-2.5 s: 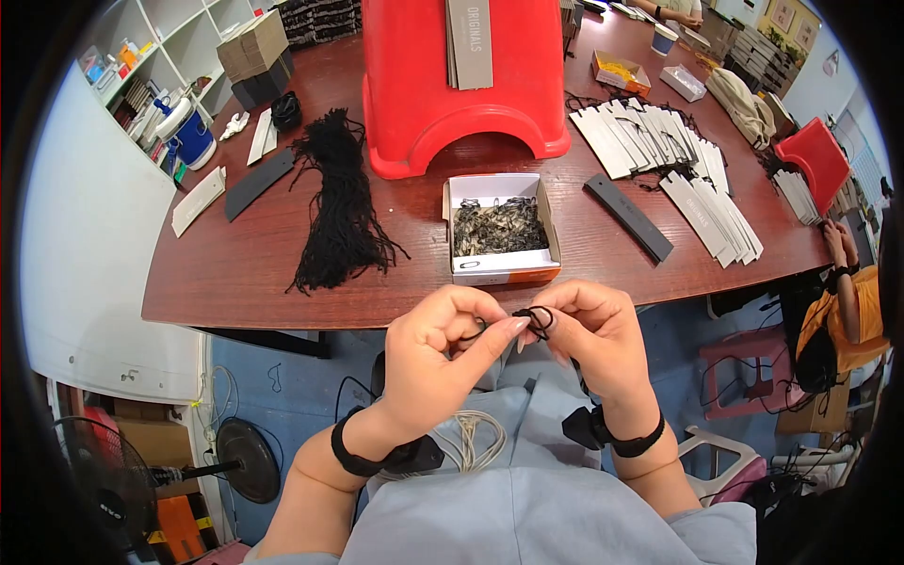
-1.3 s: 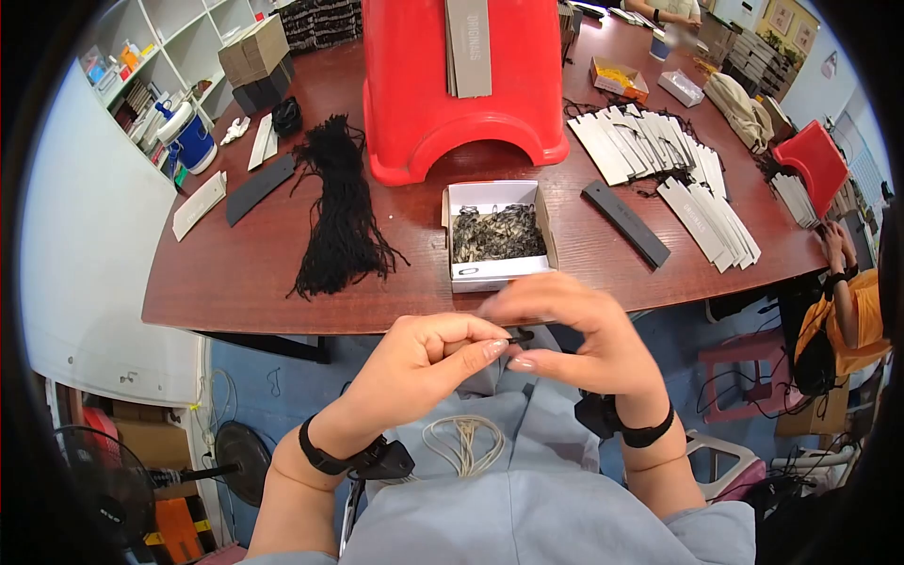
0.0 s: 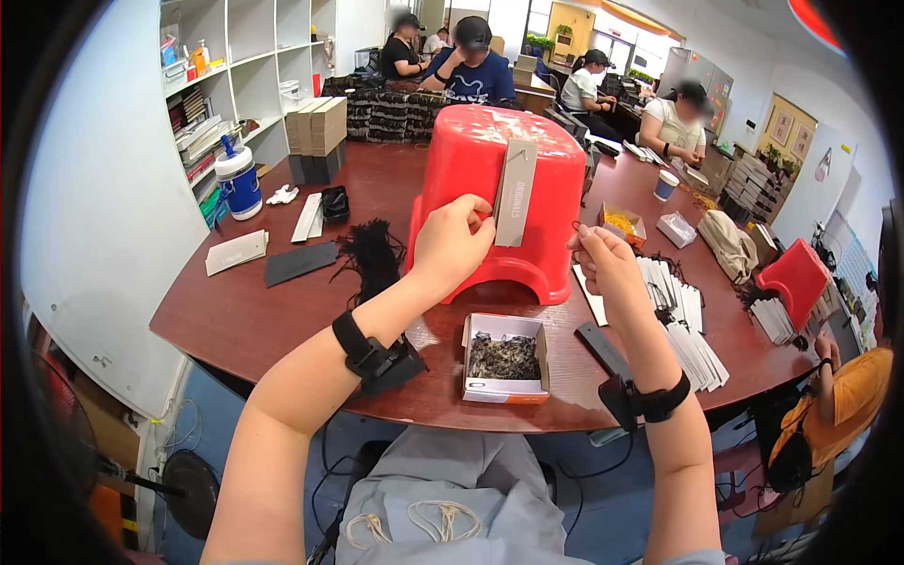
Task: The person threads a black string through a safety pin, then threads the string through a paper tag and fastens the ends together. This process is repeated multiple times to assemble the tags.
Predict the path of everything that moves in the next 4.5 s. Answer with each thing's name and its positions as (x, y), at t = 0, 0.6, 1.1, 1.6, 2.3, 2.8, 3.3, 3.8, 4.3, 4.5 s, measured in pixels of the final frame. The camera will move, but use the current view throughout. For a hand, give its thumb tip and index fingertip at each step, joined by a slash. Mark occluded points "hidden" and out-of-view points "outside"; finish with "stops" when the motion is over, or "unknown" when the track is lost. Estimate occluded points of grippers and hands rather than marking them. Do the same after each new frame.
black string with safety pin: (575, 230) (573, 279) (577, 266) (528, 164) (532, 177) (541, 203) (564, 218) (576, 300) (586, 274) (529, 293)
grey paper tag: (516, 194) (516, 194) (526, 199) (521, 200) (505, 206) (501, 228) (504, 284) (514, 379) (542, 390) (563, 352)
left hand: (493, 222)/(488, 215) (497, 226)/(498, 216) (521, 194)/(517, 204) (515, 193)/(512, 199) (504, 195)/(509, 171) (491, 224)/(505, 201) (500, 276)/(510, 250) (511, 367)/(520, 342) (517, 369)/(518, 348) (530, 339)/(523, 321)
right hand: (583, 227)/(571, 250) (553, 204)/(548, 215) (551, 212)/(548, 213) (538, 167)/(530, 162) (540, 182)/(521, 175) (541, 161)/(526, 165) (643, 166)/(633, 154) (616, 261)/(613, 247) (621, 256)/(616, 252) (560, 375)/(563, 373)

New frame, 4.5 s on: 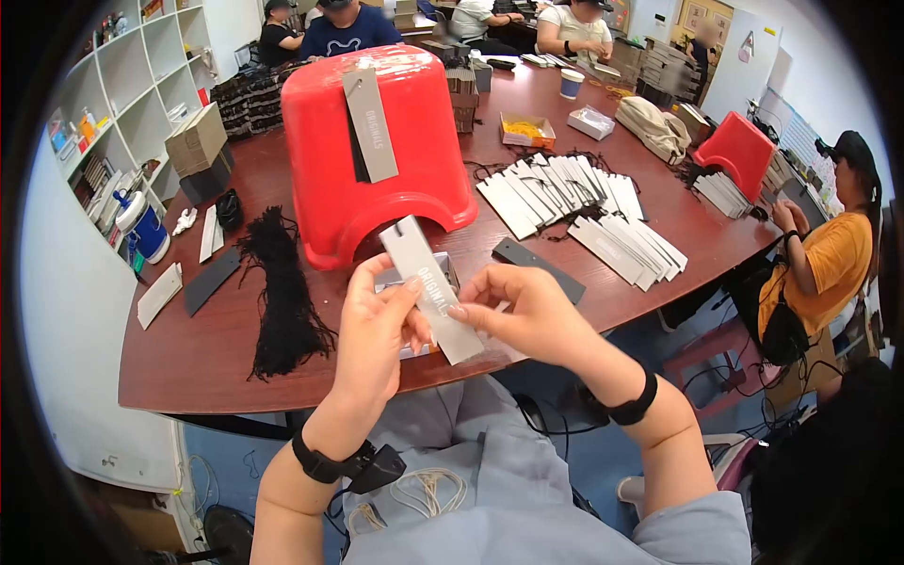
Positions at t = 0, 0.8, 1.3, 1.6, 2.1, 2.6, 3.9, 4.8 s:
grey paper tag: (431, 288) (581, 264) stops
black string: hidden (338, 335) (331, 333) (399, 300) (414, 298) (410, 307) (409, 304) (397, 302)
left hand: (414, 280)/(407, 262) (328, 335)/(328, 324) (341, 326)/(343, 324) (398, 307)/(402, 293) (404, 312)/(406, 300) (408, 312)/(390, 285) (407, 310)/(383, 285) (378, 307)/(381, 301)
right hand: (460, 312)/(468, 307) (594, 247)/(596, 241) (464, 295)/(461, 281) (442, 306)/(443, 298) (432, 296)/(429, 286) (428, 300)/(421, 275) (430, 302)/(416, 269) (437, 300)/(432, 285)

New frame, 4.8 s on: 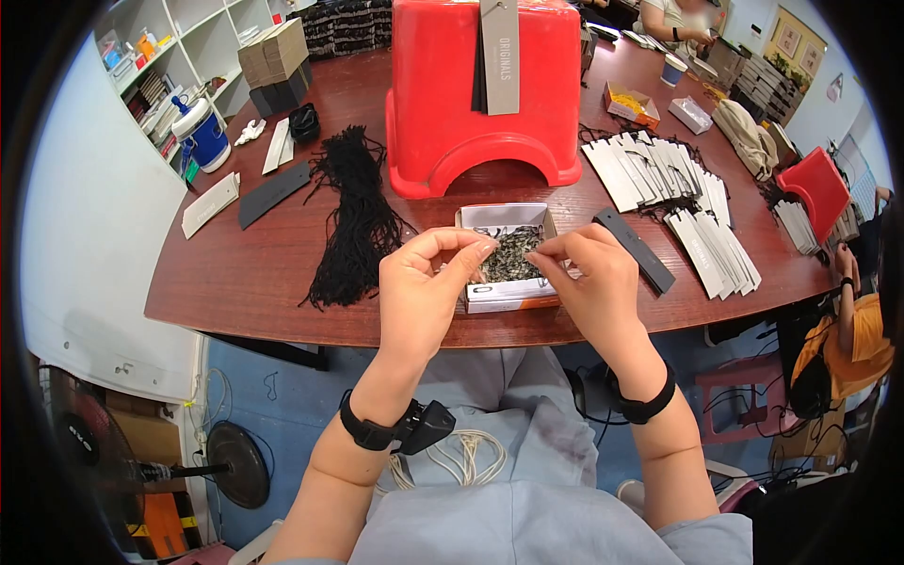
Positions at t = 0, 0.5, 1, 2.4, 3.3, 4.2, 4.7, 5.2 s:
black string: (506, 249) (541, 337) (522, 328) (495, 331) (556, 327) (540, 316) (549, 340) (547, 323)
left hand: (488, 250)/(490, 244) (566, 446)/(566, 443) (495, 317)/(521, 311) (472, 259)/(490, 263) (532, 345)/(542, 330) (523, 327)/(525, 309) (537, 328)/(548, 322) (529, 329)/(531, 322)
right hand: (547, 256)/(547, 238) (546, 297)/(518, 316) (526, 351)/(510, 349) (492, 423)/(483, 404) (565, 339)/(548, 308) (563, 305)/(563, 303) (552, 307)/(542, 314) (548, 318)/(548, 293)

